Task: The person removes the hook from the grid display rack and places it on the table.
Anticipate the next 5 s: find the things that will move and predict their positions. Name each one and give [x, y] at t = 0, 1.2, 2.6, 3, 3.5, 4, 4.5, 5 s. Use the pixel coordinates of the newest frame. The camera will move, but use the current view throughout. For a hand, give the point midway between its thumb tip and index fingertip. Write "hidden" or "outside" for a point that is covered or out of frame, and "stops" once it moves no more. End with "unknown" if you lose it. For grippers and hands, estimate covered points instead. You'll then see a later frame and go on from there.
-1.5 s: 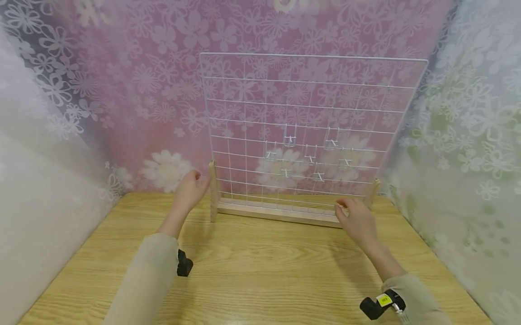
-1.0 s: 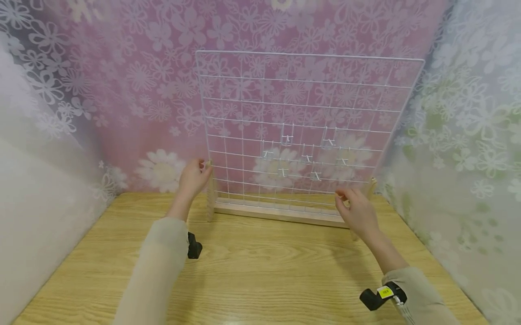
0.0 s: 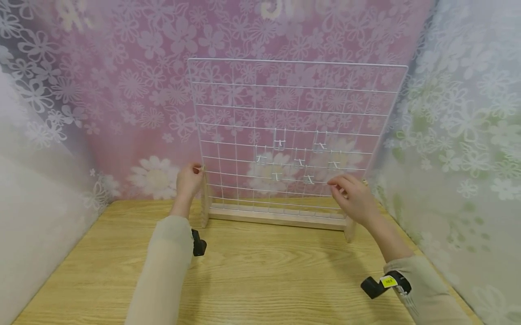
white metal hook: [321, 144] [321, 144] [321, 145] [323, 143] [315, 152] [294, 174] [277, 198] [267, 219]
right hand: [335, 186] [340, 150] [325, 141] [325, 140] [318, 154] [302, 178] [287, 206] [278, 225]

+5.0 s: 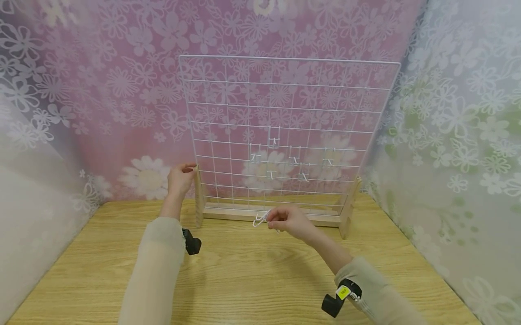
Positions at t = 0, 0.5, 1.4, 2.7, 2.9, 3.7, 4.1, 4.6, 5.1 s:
white metal hook: [262, 218] [257, 227] [246, 250] [246, 259] stops
right hand: [273, 223] [266, 231] [256, 250] [256, 255] [258, 250] [268, 234] [276, 223] [283, 210] [289, 198]

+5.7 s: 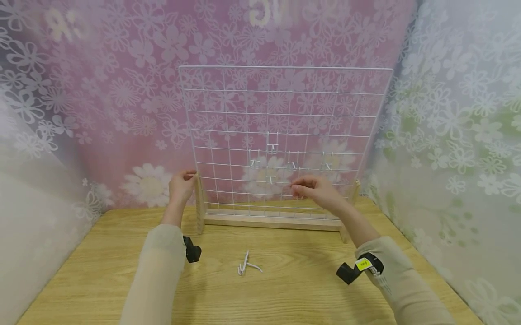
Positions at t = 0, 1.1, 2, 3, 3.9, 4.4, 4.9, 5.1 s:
white metal hook: [293, 164] [293, 164] [293, 165] [294, 164] [281, 184] [274, 210] [274, 234] [276, 239]
right hand: [295, 188] [305, 164] [296, 163] [297, 161] [287, 190] [284, 215] [286, 236] [289, 242]

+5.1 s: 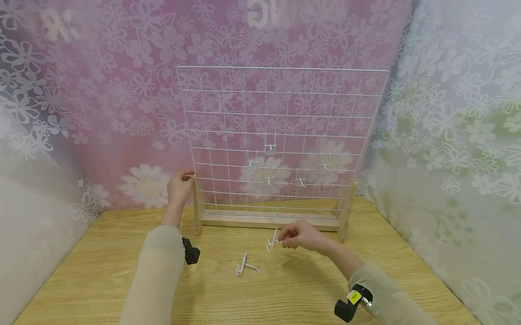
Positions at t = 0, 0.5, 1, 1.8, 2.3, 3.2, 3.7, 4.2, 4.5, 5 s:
white metal hook: [274, 239] [275, 249] [273, 262] stops
right hand: [287, 242] [287, 251] [285, 262] [281, 265] [280, 264] [282, 254] [292, 242] [301, 220] [302, 214] [312, 203]

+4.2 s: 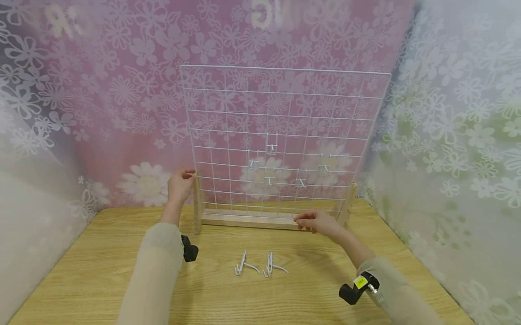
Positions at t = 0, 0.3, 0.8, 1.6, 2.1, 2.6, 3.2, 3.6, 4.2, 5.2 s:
white metal hook: [326, 166] [326, 166] [326, 166] [326, 166] [325, 168] [322, 167] [324, 164] [323, 166] [318, 177] [314, 208]
right hand: [301, 221] [303, 215] [313, 203] [332, 173] [329, 165] [325, 165] [329, 162] [329, 166] [327, 182] [325, 211]

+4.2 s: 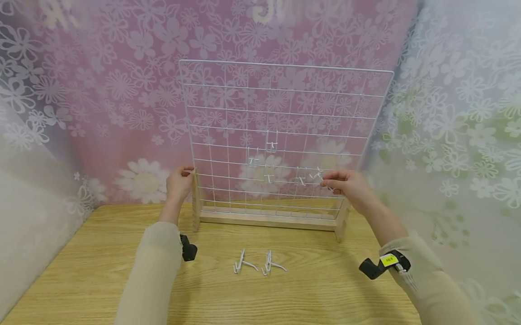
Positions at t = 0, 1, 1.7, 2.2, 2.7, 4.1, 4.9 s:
white metal hook: [318, 176] [314, 207] [306, 231] [300, 246] [299, 255] [296, 261] [297, 260]
right hand: [327, 180] [325, 210] [317, 233] [312, 248] [310, 255] stops

